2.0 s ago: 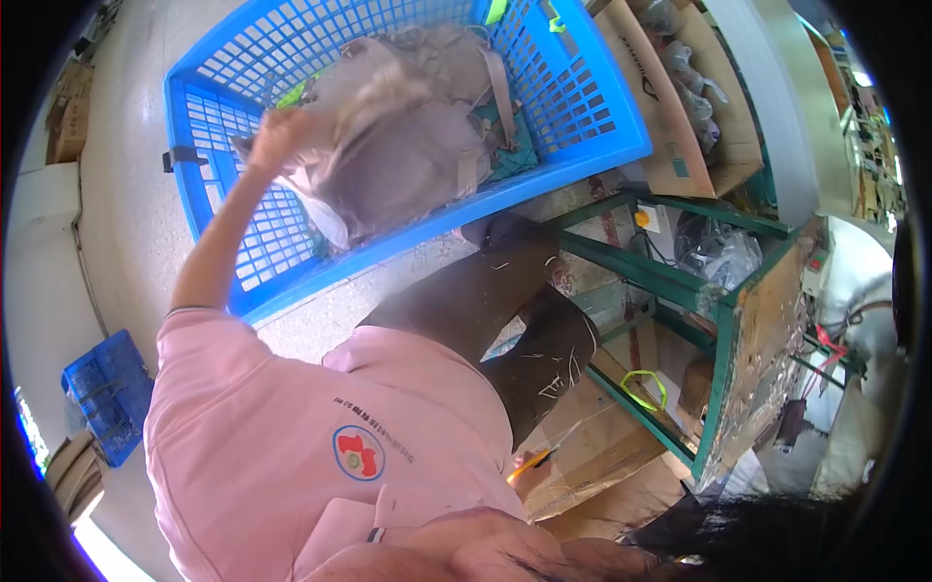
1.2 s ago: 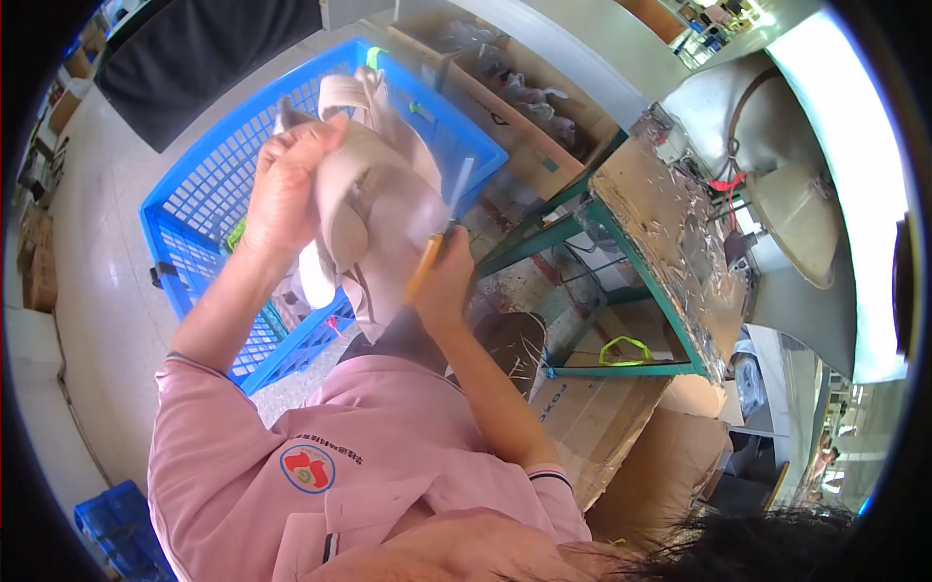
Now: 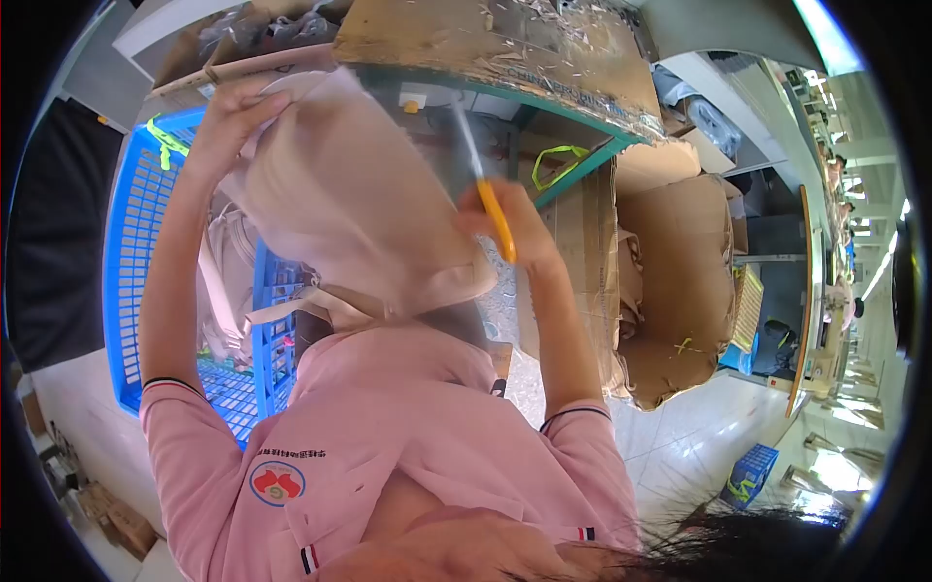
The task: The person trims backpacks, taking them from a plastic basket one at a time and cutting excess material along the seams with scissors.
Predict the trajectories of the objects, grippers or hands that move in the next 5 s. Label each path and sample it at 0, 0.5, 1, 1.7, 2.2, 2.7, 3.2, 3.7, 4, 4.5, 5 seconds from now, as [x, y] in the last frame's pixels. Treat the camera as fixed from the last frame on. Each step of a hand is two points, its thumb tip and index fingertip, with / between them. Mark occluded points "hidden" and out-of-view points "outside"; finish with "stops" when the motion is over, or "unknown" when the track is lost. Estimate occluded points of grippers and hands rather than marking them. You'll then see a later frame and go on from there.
beige backpack: [357, 204] [359, 199] [324, 211] [310, 219] [300, 225] [301, 219] [300, 222] [303, 225] [301, 231] [307, 232] [322, 227]
yellow and teal handled scissors: [484, 189] [491, 222] [445, 216] [425, 214] [398, 203] [397, 190] [379, 175] [379, 178] [384, 181] [396, 176] [410, 169]
left hand: [287, 99]/[297, 96] [283, 105]/[295, 100] [242, 125]/[254, 118] [230, 146]/[240, 136] [224, 158]/[231, 146] [235, 155]/[246, 149] [250, 157]/[260, 150] [255, 168]/[264, 160] [255, 170]/[264, 164] [267, 171]/[274, 163] [286, 171]/[291, 161]
right hand: [457, 219]/[469, 210] [469, 240]/[502, 223] [430, 234]/[465, 209] [406, 237]/[444, 219] [388, 224]/[428, 207] [387, 217]/[415, 181] [380, 187]/[399, 163] [378, 188]/[400, 176] [385, 195]/[408, 182] [392, 195]/[420, 174] [408, 187]/[442, 162]

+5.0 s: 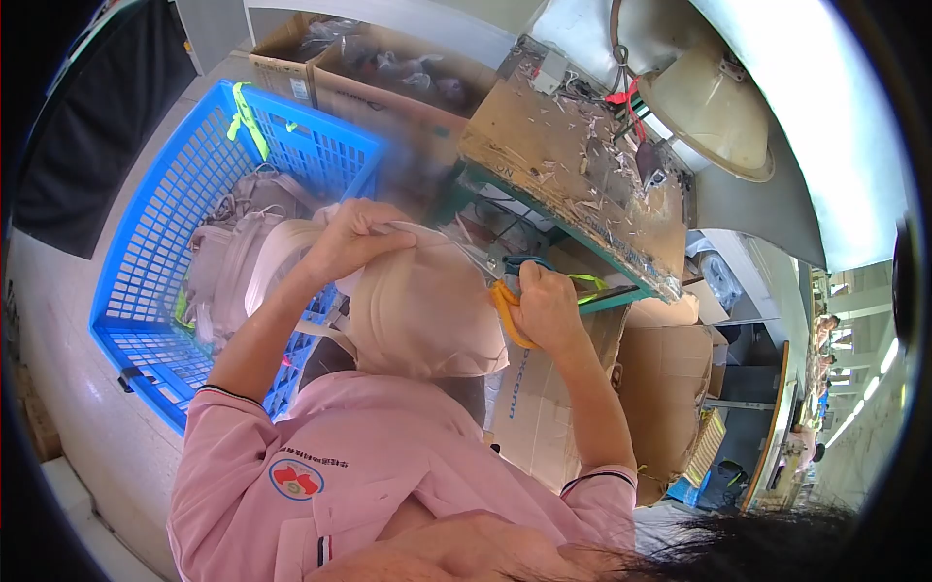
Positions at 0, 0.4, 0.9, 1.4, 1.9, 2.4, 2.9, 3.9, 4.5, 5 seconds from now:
beige backpack: [422, 303] [458, 263] [537, 223] [542, 225] [507, 270] [497, 278] [446, 266] [442, 302] stops
yellow and teal handled scissors: [498, 279] [553, 297] [628, 271] [634, 275] [591, 336] [589, 352] [602, 329] [549, 309] stops
left hand: [410, 242]/[413, 234] [504, 165]/[494, 171] [616, 129]/[605, 127] [623, 142]/[606, 133] [412, 122]/[408, 112] [400, 226]/[420, 231] [437, 200]/[399, 202] [452, 267]/[434, 261] [447, 273]/[430, 266] [446, 277]/[436, 269]
right hand: [491, 293]/[525, 284] [524, 302]/[526, 301] [605, 263]/[599, 262] [612, 265]/[607, 267] [558, 330]/[565, 328] [560, 352]/[570, 322] [574, 325]/[581, 321] [536, 324]/[572, 311] [533, 319]/[571, 306] [539, 329]/[572, 316]

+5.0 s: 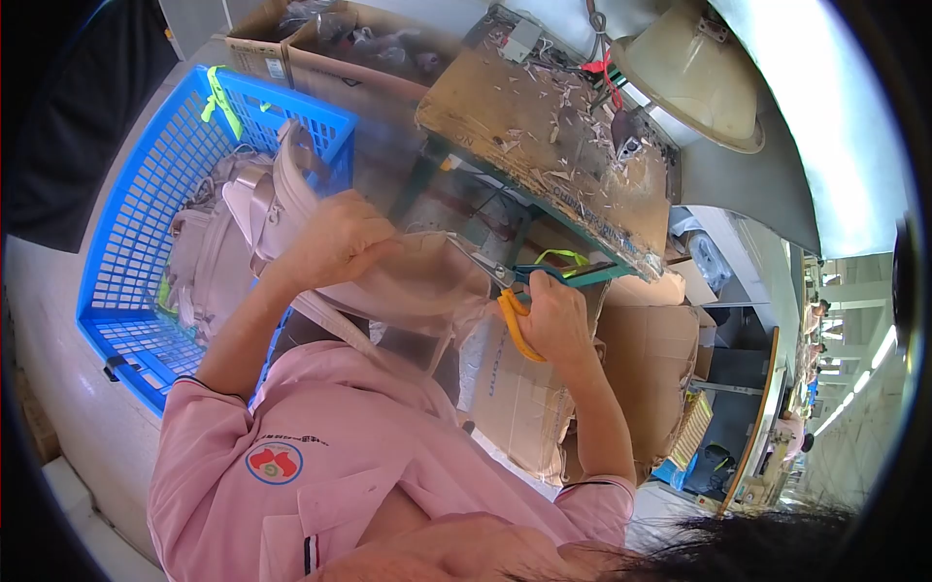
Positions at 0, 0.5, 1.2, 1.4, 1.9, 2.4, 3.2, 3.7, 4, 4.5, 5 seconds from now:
beige backpack: [384, 279] [386, 281] [462, 165] [499, 146] [520, 143] [487, 207] [431, 275] [428, 270] [410, 272] [388, 271] [379, 271]
yellow and teal handled scissors: [508, 285] [511, 285] [589, 236] [600, 217] [610, 222] [588, 292] [550, 323] [566, 301] [532, 275] [471, 279] [475, 275]
left hand: [391, 252]/[381, 244] [395, 259]/[386, 249] [523, 106]/[495, 91] [580, 81]/[562, 70] [602, 93]/[580, 81] [559, 167]/[539, 150] [340, 202]/[344, 183] [325, 187]/[338, 173] [323, 203]/[337, 194] [327, 205]/[339, 201] [326, 207]/[343, 202]
right hand: [498, 306]/[534, 292] [497, 308]/[536, 293] [549, 223]/[555, 223] [569, 195]/[571, 202] [583, 198]/[581, 197] [559, 273]/[563, 273] [520, 320]/[528, 300] [561, 313]/[577, 302] [515, 301]/[547, 265] [452, 300]/[497, 282] [450, 295]/[492, 286]

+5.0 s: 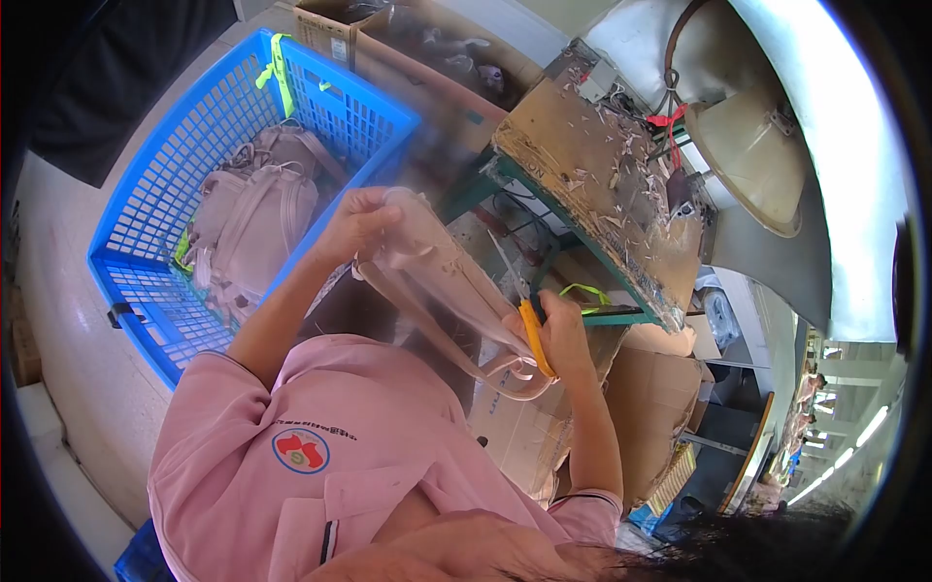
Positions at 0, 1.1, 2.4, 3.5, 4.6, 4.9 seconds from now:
beige backpack: [441, 284] [479, 303] [565, 263] [561, 295] [511, 287] [531, 305]
yellow and teal handled scissors: [527, 304] [526, 303] [663, 312] [620, 346] [582, 318] [585, 326]
left hand: [401, 210]/[416, 208] [467, 254]/[479, 248] [653, 180]/[642, 182] [606, 248]/[603, 244] [558, 258]/[566, 247] [573, 269]/[581, 246]
right hand: [503, 319]/[540, 317] [506, 315]/[542, 313] [634, 304]/[633, 311] [591, 345]/[605, 344] [541, 319]/[556, 309] [545, 344]/[587, 335]

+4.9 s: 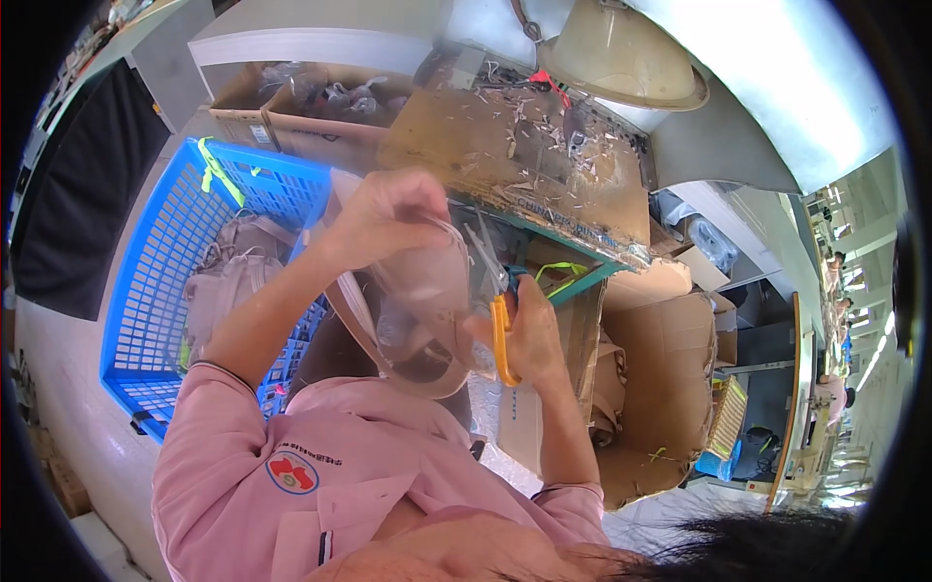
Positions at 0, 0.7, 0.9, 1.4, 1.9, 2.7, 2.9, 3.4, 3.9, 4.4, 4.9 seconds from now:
beige backpack: [412, 287] [415, 289] [414, 288] [420, 299] [418, 292] [390, 275] [395, 284] [411, 285] stops
yellow and teal handled scissors: [501, 292] [503, 292] [502, 293] [515, 285] [540, 282] [527, 329] [536, 329] [528, 317] [522, 310] [521, 309] [588, 308]
left hand: [442, 240]/[439, 216] [450, 240]/[442, 210] [453, 241]/[444, 212] [454, 252]/[455, 207] [452, 232]/[452, 214] [310, 136]/[317, 137] [311, 155]/[318, 160] [343, 166]/[347, 174] [343, 165]/[348, 173] [338, 169]/[342, 177] [299, 181]/[308, 187]
right hand: [461, 322]/[513, 300] [471, 317]/[516, 304] [469, 318]/[513, 311] [498, 310]/[540, 289] [510, 304]/[541, 300] [489, 339]/[509, 330] [503, 338]/[520, 328] [515, 332]/[547, 317] [515, 323]/[545, 307] [512, 323]/[546, 310] [562, 308]/[560, 318]

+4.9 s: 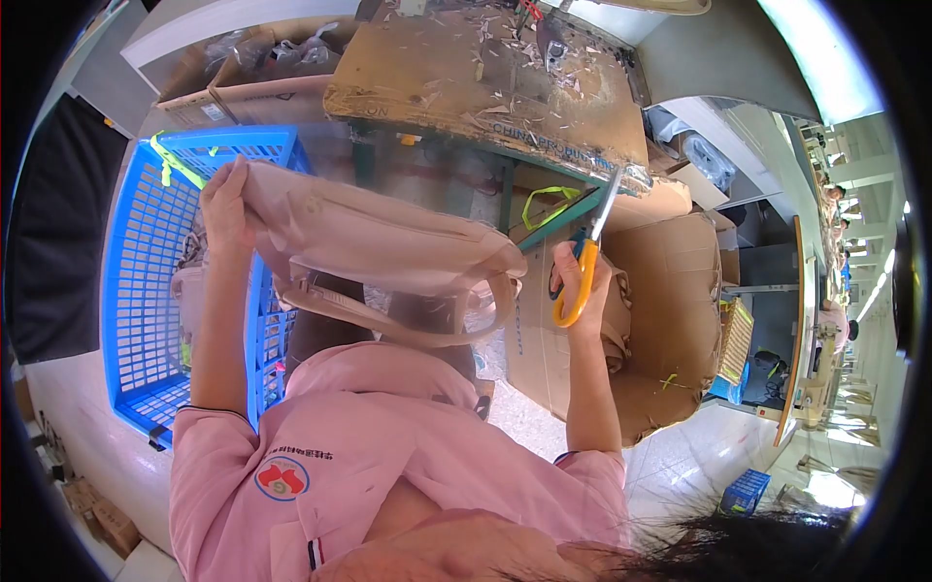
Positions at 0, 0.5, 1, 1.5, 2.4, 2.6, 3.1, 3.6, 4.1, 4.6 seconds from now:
beige backpack: [379, 243] [373, 249] [362, 249] [342, 250] [292, 216] [309, 208] [494, 265] [654, 321] stops
yellow and teal handled scissors: [588, 244] [545, 247] [520, 228] [467, 223] [371, 82] [464, 116] [667, 316] [607, 350] [577, 366] [454, 312]
beige backpack: [191, 295] [191, 295] [191, 295] [191, 295] [191, 295] [191, 295] [191, 295] [191, 295] [185, 278] [120, 279]
left hand: [238, 156]/[250, 160] [224, 180]/[233, 183] [227, 184]/[238, 185] [208, 199]/[204, 190] [173, 176]/[183, 165] [167, 192]/[177, 180] [312, 262]/[316, 228] [240, 313]/[241, 311] [252, 266]/[242, 278] [149, 257]/[152, 248]
right hand: [558, 247]/[557, 257] [514, 259]/[523, 254] [493, 239]/[500, 240] [436, 246]/[465, 237] [272, 97]/[314, 55] [355, 177]/[403, 104] [603, 288]/[617, 278] [750, 365]/[762, 371] [566, 370]/[577, 367] [444, 319]/[454, 316]

